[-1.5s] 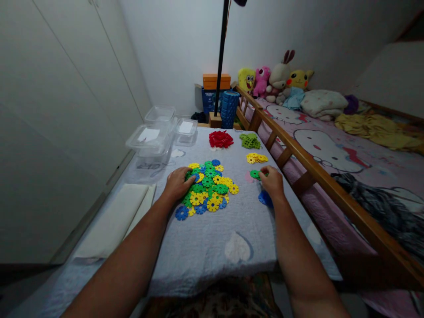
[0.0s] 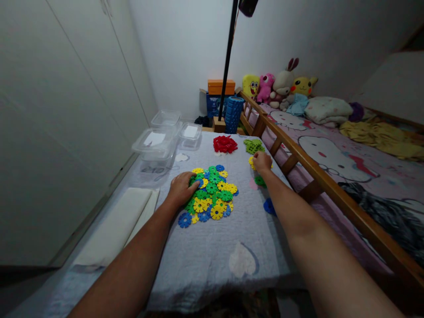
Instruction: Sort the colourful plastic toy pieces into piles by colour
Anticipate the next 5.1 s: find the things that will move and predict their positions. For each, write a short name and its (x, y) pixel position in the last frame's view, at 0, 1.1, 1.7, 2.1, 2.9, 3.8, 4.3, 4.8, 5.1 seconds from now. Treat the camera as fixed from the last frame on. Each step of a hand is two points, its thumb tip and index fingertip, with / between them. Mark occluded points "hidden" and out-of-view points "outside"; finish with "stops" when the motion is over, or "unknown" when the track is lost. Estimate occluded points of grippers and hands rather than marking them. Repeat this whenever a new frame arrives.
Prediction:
blue flower-shaped disc: (220, 168) (220, 168) (219, 168) (256, 177) (276, 204) hidden hidden hidden hidden
yellow flower-shaped disc: (232, 188) (232, 188) (232, 188) (232, 188) (232, 188) (233, 190) (264, 163) (263, 164) hidden
right hand: (256, 159)/(253, 157) (239, 170)/(234, 167) (221, 169)/(220, 167) (257, 173)/(255, 176) (278, 200)/(273, 200) (237, 189)/(235, 187) (265, 164)/(265, 161) (261, 162)/(260, 159) (267, 166)/(264, 164)

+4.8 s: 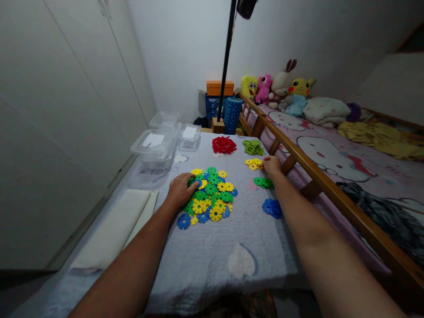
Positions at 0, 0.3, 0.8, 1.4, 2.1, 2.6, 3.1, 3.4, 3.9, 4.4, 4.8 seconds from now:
yellow flower-shaped disc: (229, 187) (229, 187) (229, 187) (229, 187) (261, 163) (255, 161) hidden hidden hidden hidden hidden
yellow flower-shaped disc: (222, 186) (222, 186) (222, 186) (222, 186) (222, 186) (222, 186) (222, 186) (222, 186) (223, 187) (236, 170) (255, 162)
right hand: (260, 163)/(259, 160) (265, 167)/(262, 164) (234, 191)/(229, 185) (231, 188)/(228, 191) (265, 163)/(263, 161) (259, 161)/(257, 160) (254, 161)/(252, 160) (229, 183)/(227, 181) (225, 188)/(224, 186) (240, 170)/(239, 172) (259, 163)/(257, 161)

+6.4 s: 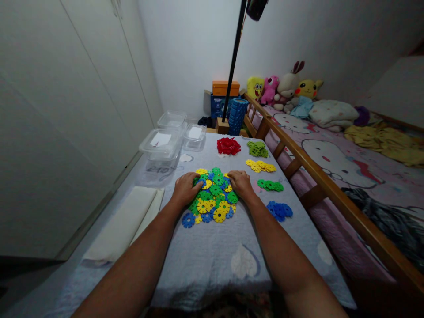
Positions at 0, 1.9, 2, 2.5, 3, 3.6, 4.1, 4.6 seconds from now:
yellow flower-shaped disc: (228, 176) (264, 164) (262, 164) hidden hidden hidden hidden hidden
green flower-shaped disc: (233, 198) (233, 198) (233, 198) (233, 198) (232, 196) (263, 180) (263, 185) hidden
right hand: (229, 178)/(226, 176) (267, 162)/(264, 160) (265, 162)/(262, 161) (237, 197)/(233, 189) (236, 196)/(234, 191) (266, 179)/(265, 178) (269, 185)/(266, 185) (238, 192)/(235, 186)

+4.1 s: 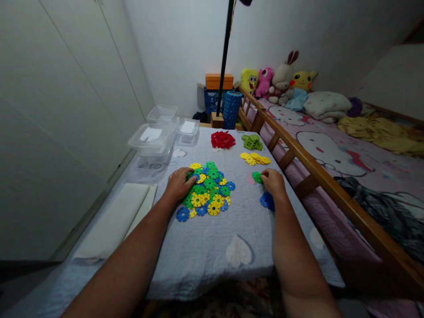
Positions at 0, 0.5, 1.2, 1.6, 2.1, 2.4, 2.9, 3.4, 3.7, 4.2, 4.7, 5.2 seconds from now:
blue flower-shaped disc: (231, 186) (231, 186) (242, 181) (274, 190) (275, 196) (273, 197) hidden hidden hidden hidden hidden hidden
green flower-shaped disc: (225, 191) (225, 191) (225, 191) (225, 191) (225, 191) (225, 191) (225, 191) (235, 184) (265, 170) (270, 171) (268, 175) hidden
right hand: (263, 177)/(260, 177) (233, 185)/(230, 179) (244, 180)/(243, 179) (275, 186)/(273, 185) (276, 192)/(273, 192) (271, 193)/(268, 194) (234, 194)/(230, 189) (239, 183)/(234, 184) (270, 170)/(265, 170) (276, 171)/(274, 170) (272, 172)/(269, 173) (229, 181)/(225, 177)

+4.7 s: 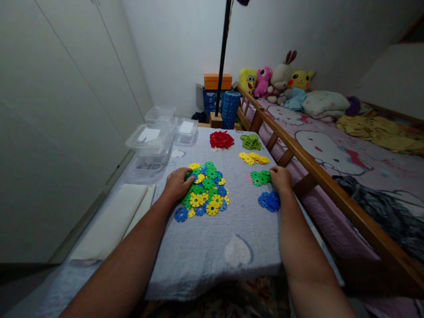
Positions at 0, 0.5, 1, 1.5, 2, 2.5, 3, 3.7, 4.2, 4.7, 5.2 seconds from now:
green flower-shaped disc: (212, 173) (212, 173) (212, 174) (224, 173) (266, 171) (264, 175) (263, 174) hidden hidden hidden hidden
green flower-shaped disc: hidden hidden hidden hidden (219, 172) (219, 172) (219, 172) (222, 174) (262, 167) (269, 174) (266, 174)
right hand: (271, 171)/(268, 172) (227, 181)/(224, 177) (217, 182)/(210, 174) (228, 172)/(223, 173) (270, 170)/(268, 169) (270, 173)/(267, 172) (235, 174)/(229, 169) (226, 177)/(222, 175) (265, 167)/(262, 163) (274, 173)/(270, 170) (270, 171)/(268, 168)

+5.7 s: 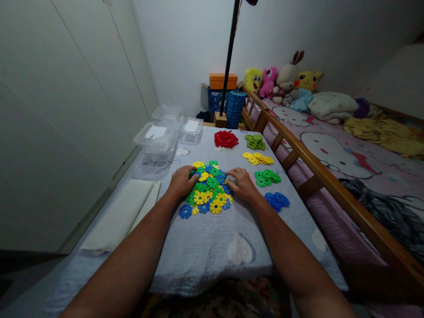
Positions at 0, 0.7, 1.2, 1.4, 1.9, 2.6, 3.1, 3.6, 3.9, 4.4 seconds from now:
blue flower-shaped disc: (223, 175) (226, 179) (272, 183) (280, 192) (280, 197) hidden hidden hidden hidden hidden
green flower-shaped disc: hidden hidden hidden hidden hidden (221, 176) (221, 176) (221, 176) (218, 179) (236, 170)
left hand: (197, 175)/(198, 171) (198, 175)/(197, 171) (197, 175)/(198, 171) (197, 175)/(197, 170) (198, 175)/(197, 170) (195, 172)/(196, 169) (195, 171)/(195, 169) (201, 189)/(196, 173) (206, 213)/(200, 178) (208, 205)/(202, 179)
right hand: (227, 182)/(223, 176) (230, 178)/(230, 179) (273, 182)/(271, 180) (281, 190)/(279, 188) (283, 193)/(279, 192) (265, 191)/(260, 191) (259, 189)/(254, 186) (217, 184)/(216, 179) (214, 185)/(214, 179) (239, 170)/(240, 170)

